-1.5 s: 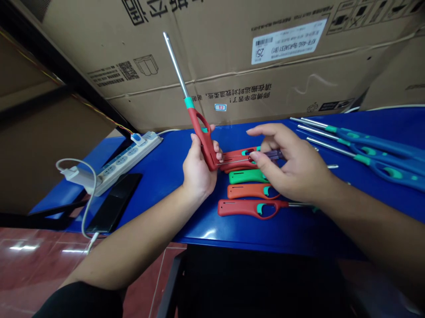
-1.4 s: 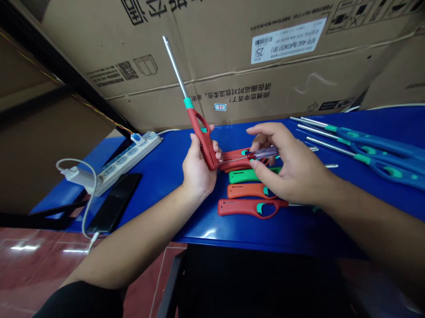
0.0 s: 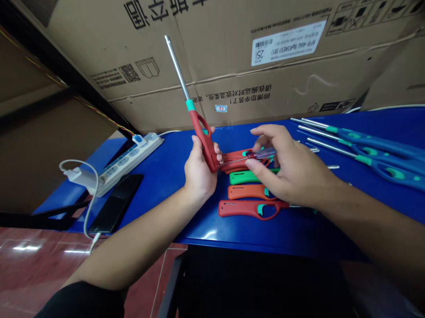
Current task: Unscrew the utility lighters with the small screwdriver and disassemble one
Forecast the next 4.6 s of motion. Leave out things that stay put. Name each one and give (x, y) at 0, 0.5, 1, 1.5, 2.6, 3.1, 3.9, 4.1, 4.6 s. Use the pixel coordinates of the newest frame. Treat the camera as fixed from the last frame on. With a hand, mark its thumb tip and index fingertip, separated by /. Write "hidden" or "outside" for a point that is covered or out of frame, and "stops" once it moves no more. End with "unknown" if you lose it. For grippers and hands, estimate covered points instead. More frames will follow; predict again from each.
red utility lighter: (201, 133) (202, 133) (219, 136) (221, 136) (221, 138) (221, 140) (166, 115) (155, 117) (218, 136)
small purple-handled screwdriver: (251, 156) (256, 162) (260, 175) (256, 179) (246, 184) (247, 166) (212, 140) (210, 145) (266, 153)
left hand: (192, 133)/(215, 130) (193, 133)/(214, 130) (217, 137)/(230, 134) (216, 138)/(231, 135) (220, 138)/(232, 138) (224, 151)/(230, 137) (163, 116)/(176, 118) (149, 118)/(164, 118) (218, 141)/(222, 147)
right hand: (255, 159)/(249, 136) (258, 157)/(245, 147) (245, 172)/(243, 172) (246, 174)/(241, 177) (241, 168)/(244, 173) (240, 173)/(247, 179) (205, 145)/(204, 145) (209, 151)/(209, 152) (247, 142)/(237, 129)

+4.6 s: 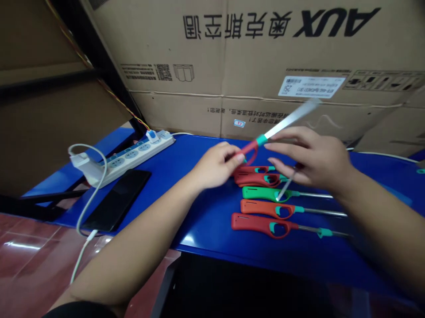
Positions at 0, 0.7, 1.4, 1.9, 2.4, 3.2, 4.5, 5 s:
red utility lighter: (247, 151) (285, 199) stops
small purple-handled screwdriver: (292, 176) (345, 199) (316, 178) (292, 162) (284, 191) (278, 190) (277, 185) (274, 180)
blue utility lighter: (379, 193) hidden hidden (238, 133) (238, 140) (239, 142) (234, 145) (234, 144)
left hand: (247, 156)/(247, 161) (268, 190)/(271, 175) (281, 189)/(282, 180) (241, 133)/(249, 136) (231, 138)/(248, 138) (232, 142)/(243, 136) (227, 140)/(240, 140) (226, 139)/(239, 140)
right hand: (274, 162)/(266, 148) (329, 191)/(321, 184) unknown

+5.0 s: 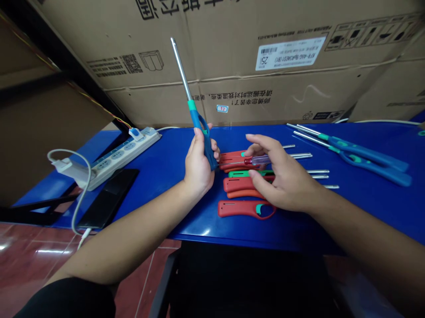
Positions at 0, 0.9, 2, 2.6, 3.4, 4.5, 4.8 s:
small purple-handled screwdriver: (249, 161) (254, 163) (248, 183) (249, 180) (253, 180) (240, 177) (245, 168)
blue utility lighter: (201, 128) (202, 127) (213, 128) (214, 134) (215, 129) (199, 139) (206, 144)
left hand: (197, 125)/(213, 125) (198, 125)/(215, 126) (208, 131)/(226, 127) (213, 142)/(226, 129) (210, 130)/(228, 131) (196, 153)/(210, 128) (204, 160)/(212, 129)
right hand: (252, 169)/(246, 140) (255, 161)/(249, 142) (232, 178)/(229, 179) (235, 179)/(232, 179) (235, 172)/(240, 178) (231, 177)/(233, 180) (230, 176)/(232, 179)

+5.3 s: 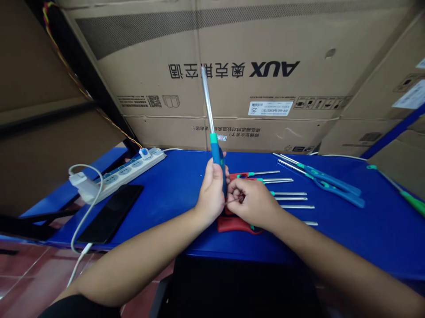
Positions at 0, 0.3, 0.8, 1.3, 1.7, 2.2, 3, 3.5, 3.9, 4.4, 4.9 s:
small purple-handled screwdriver: (239, 196) (238, 219) (227, 204) (210, 171) (223, 176) (253, 194) (348, 208) (356, 188) (332, 181) (297, 170) (250, 176)
blue utility lighter: (218, 156) (227, 161) (219, 158) (197, 149) (207, 151) (237, 184) (321, 192) (317, 194) stops
blue utility lighter: (324, 184) (324, 184) (324, 184) (324, 184) (324, 184) (324, 184) (324, 184) (324, 184) (297, 171) (260, 154) (213, 151)
left hand: (215, 162)/(225, 156) (225, 158)/(235, 166) (218, 151)/(226, 165) (203, 146)/(203, 158) (207, 147)/(213, 156) (238, 186)/(233, 198) (209, 187)/(207, 184) (212, 169)/(214, 166) (213, 174)/(213, 174) (241, 173)/(243, 165) (212, 152)/(223, 155)
right hand: (231, 198)/(229, 199) (231, 199)/(233, 205) (221, 188)/(224, 194) (210, 174)/(207, 176) (216, 173)/(218, 174) (247, 193)/(250, 186) (325, 207)/(335, 210) (331, 193)/(342, 190) unknown

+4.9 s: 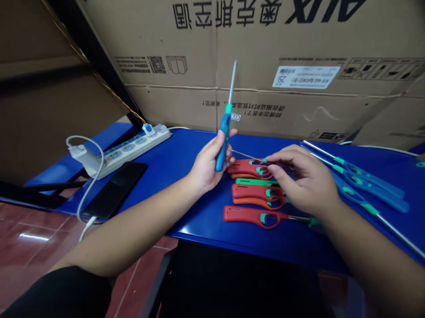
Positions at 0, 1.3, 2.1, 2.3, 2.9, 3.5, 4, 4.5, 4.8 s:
small purple-handled screwdriver: (269, 163) (261, 185) (257, 172) (262, 175) (262, 170) (262, 170) (260, 168) (265, 172) (264, 170)
blue utility lighter: (225, 129) (223, 132) (206, 123) (213, 124) (212, 127) (214, 128) (215, 131) stops
left hand: (224, 129)/(236, 135) (217, 134)/(232, 133) (210, 132)/(215, 126) (213, 133)/(219, 131) (213, 135)/(218, 141) (216, 133)/(221, 142) (217, 134)/(220, 145) stops
right hand: (272, 168)/(267, 162) (259, 192)/(259, 192) (258, 175)/(257, 160) (264, 168)/(259, 153) (268, 169)/(263, 151) (265, 170)/(263, 149) (262, 173)/(260, 155) (270, 165)/(263, 153) (270, 166)/(261, 161)

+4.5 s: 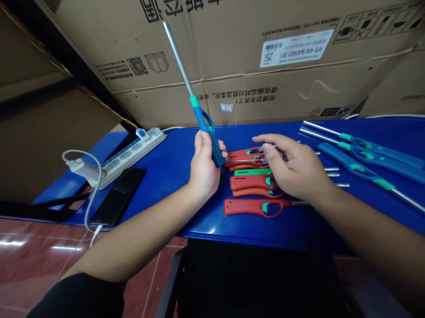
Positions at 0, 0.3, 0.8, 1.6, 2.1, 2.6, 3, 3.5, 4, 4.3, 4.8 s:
small purple-handled screwdriver: (260, 160) (258, 158) (257, 155) (256, 158) (257, 161) (249, 167) (250, 173) (226, 165) (228, 170) (226, 166) (212, 147)
blue utility lighter: (205, 123) (204, 123) (202, 122) (205, 123) (214, 124) (219, 130) (222, 127) (197, 124) (202, 115) (202, 114) (158, 104)
left hand: (204, 128)/(212, 138) (205, 128)/(211, 139) (204, 127)/(210, 137) (204, 129)/(216, 132) (213, 132)/(229, 125) (225, 142)/(232, 130) (225, 137)/(236, 130) (199, 131)/(210, 122) (198, 124)/(217, 119) (199, 116)/(216, 122) (155, 105)/(173, 111)
right hand: (263, 151)/(255, 139) (263, 152)/(254, 149) (261, 156)/(253, 135) (263, 160)/(248, 147) (248, 160)/(247, 164) (246, 170)/(248, 174) (246, 176)/(248, 178) (231, 162)/(230, 165) (227, 160)/(227, 158) (223, 159)/(224, 159) (212, 154)/(212, 155)

